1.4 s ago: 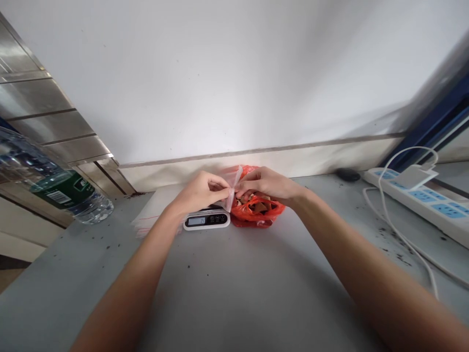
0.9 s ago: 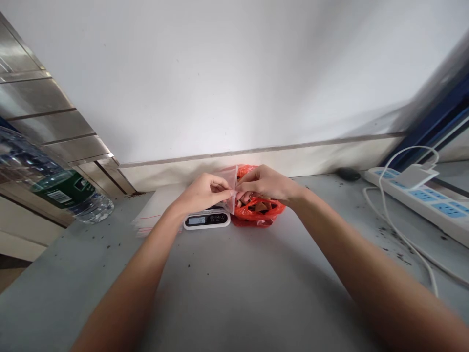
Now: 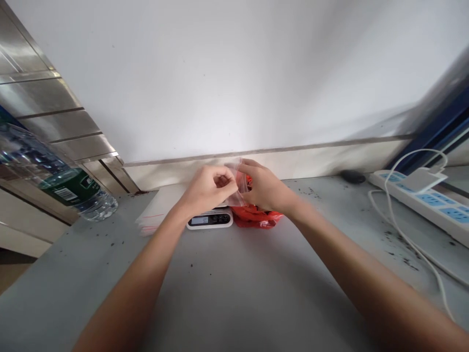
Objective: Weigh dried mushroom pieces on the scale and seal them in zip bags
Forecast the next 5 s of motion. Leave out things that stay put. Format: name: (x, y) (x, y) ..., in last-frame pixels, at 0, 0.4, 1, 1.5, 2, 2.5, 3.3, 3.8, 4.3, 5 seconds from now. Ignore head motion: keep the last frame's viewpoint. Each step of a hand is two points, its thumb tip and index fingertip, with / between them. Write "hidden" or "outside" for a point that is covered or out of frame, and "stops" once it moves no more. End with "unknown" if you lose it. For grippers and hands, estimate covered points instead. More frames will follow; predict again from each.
clear zip bag: (233, 179) (233, 164) (246, 162) (255, 152) (259, 158) (260, 158) (258, 141) (218, 164) (153, 169) (166, 205)
red plastic bag of dried mushrooms: (257, 210) (257, 210) (257, 210) (257, 210) (259, 201) stops
small portion of dried mushroom pieces: hidden (220, 173) (233, 169) hidden hidden hidden hidden hidden hidden hidden
left hand: (234, 188)/(232, 195) (214, 160)/(211, 151) (235, 145)/(226, 150) (252, 130)/(248, 139) (265, 138)/(262, 147) (267, 136)/(263, 147) (238, 142)/(235, 143) (205, 155)/(200, 171) (132, 183)/(133, 194) (162, 200)/(175, 200)
right hand: (240, 194)/(230, 188) (233, 184)/(233, 141) (284, 173)/(285, 179) (280, 187)/(286, 184) (287, 179)/(288, 173) (282, 173)/(285, 171) (277, 143)/(282, 148) (236, 176)/(253, 184) (178, 168)/(175, 173) (168, 226)/(172, 230)

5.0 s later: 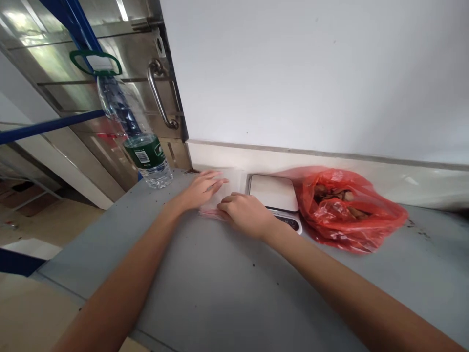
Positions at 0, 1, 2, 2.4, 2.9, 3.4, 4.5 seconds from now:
red plastic bag of dried mushrooms: (343, 209) (354, 208) (376, 211) stops
left hand: (222, 182)/(229, 184) (344, 223)/(347, 198) (273, 228)/(277, 234) (265, 214)/(269, 219) (273, 219)/(273, 228) (272, 217)/(279, 224) (292, 230)/(298, 237)
right hand: (224, 210)/(223, 215) (375, 199)/(389, 193) (388, 219)/(412, 255) (396, 217)/(383, 225) (385, 222)/(377, 235) (380, 222)/(363, 223) (419, 235)/(417, 259)

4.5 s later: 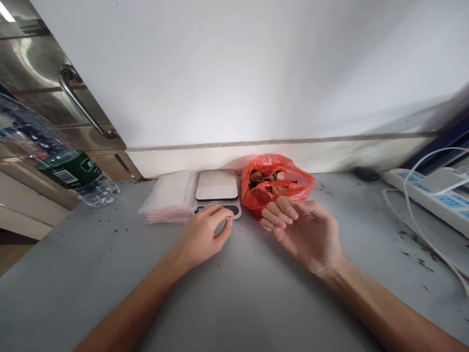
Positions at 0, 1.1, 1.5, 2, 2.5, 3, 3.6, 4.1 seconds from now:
left hand: (226, 218)/(234, 223) (227, 218)/(233, 223) (233, 220)/(236, 228) (248, 241)/(249, 266) (251, 247)/(250, 268) (252, 247)/(249, 267) (242, 236)/(240, 255) (235, 225)/(235, 240)
right hand: (290, 200)/(299, 218) (288, 204)/(297, 230) (287, 208)/(297, 236) (295, 247)/(312, 265) (293, 241)/(308, 264) (291, 240)/(308, 265) (285, 226)/(302, 262) (290, 199)/(282, 220)

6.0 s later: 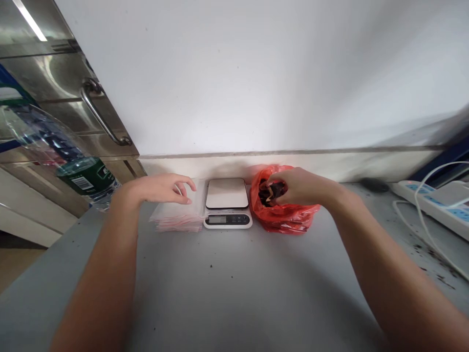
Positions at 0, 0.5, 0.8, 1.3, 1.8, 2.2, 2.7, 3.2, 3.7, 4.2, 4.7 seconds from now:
clump of dark dried mushroom pieces: (276, 189) (285, 162) (237, 165) (222, 192) stops
brown dried mushroom piece: hidden hidden hidden hidden hidden hidden (279, 186) (252, 174) (234, 185) (237, 191) (237, 191)
left hand: (192, 204)/(194, 194) (191, 208)/(198, 190) (193, 207)/(201, 189) (188, 206)/(194, 187) (187, 203)/(189, 188) (187, 202)/(188, 188) (186, 202)/(188, 187) (188, 201)/(189, 187) (187, 197)/(187, 186) (186, 197)/(186, 186) (169, 216)/(176, 205)
right hand: (281, 203)/(277, 199) (279, 175)/(272, 161) (236, 181)/(228, 167) (219, 200)/(212, 184) (275, 194)/(272, 190) (279, 201)/(271, 195) (280, 194)/(283, 197) (258, 180)/(250, 174) (233, 182)/(228, 181) (241, 181)/(240, 186) (241, 181)/(241, 187)

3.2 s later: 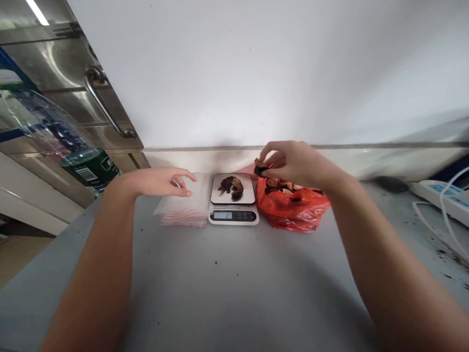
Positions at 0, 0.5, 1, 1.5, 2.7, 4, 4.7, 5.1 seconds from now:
brown dried mushroom piece: (261, 168) (241, 180) (243, 186) (243, 186) (245, 186) hidden hidden hidden
left hand: (193, 195)/(194, 181) (192, 191)/(192, 180) (191, 191)/(190, 180) (173, 209)/(181, 199) (178, 201)/(180, 197) (193, 186)/(183, 188) (188, 200)/(186, 202) (197, 193)/(197, 195)
right hand: (266, 175)/(258, 168) (239, 177)/(234, 176) (248, 176)/(247, 181) (248, 175)/(248, 182) (256, 184)/(241, 185) (307, 183)/(308, 185) (295, 181)/(293, 182) (297, 180)/(287, 178)

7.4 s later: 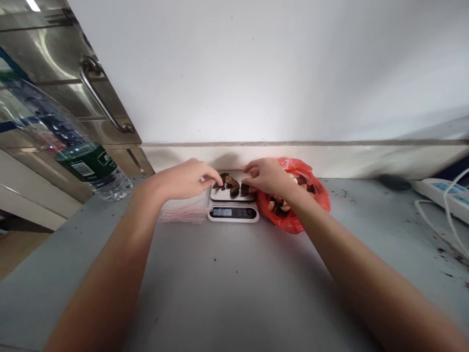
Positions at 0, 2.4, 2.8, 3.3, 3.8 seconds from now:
clear zip bag: (184, 200) (197, 178) (223, 173) (187, 168) (179, 183)
clump of dark dried mushroom pieces: (229, 184) (229, 184) (229, 184) (229, 184) (218, 179)
left hand: (211, 182)/(221, 188) (203, 161)/(199, 153) (237, 177)/(231, 152) (205, 184)/(200, 149) (194, 194)/(197, 164)
right hand: (247, 181)/(241, 178) (221, 181)/(214, 188) (228, 177)/(219, 173) (220, 167)/(223, 163) (210, 196)/(215, 179)

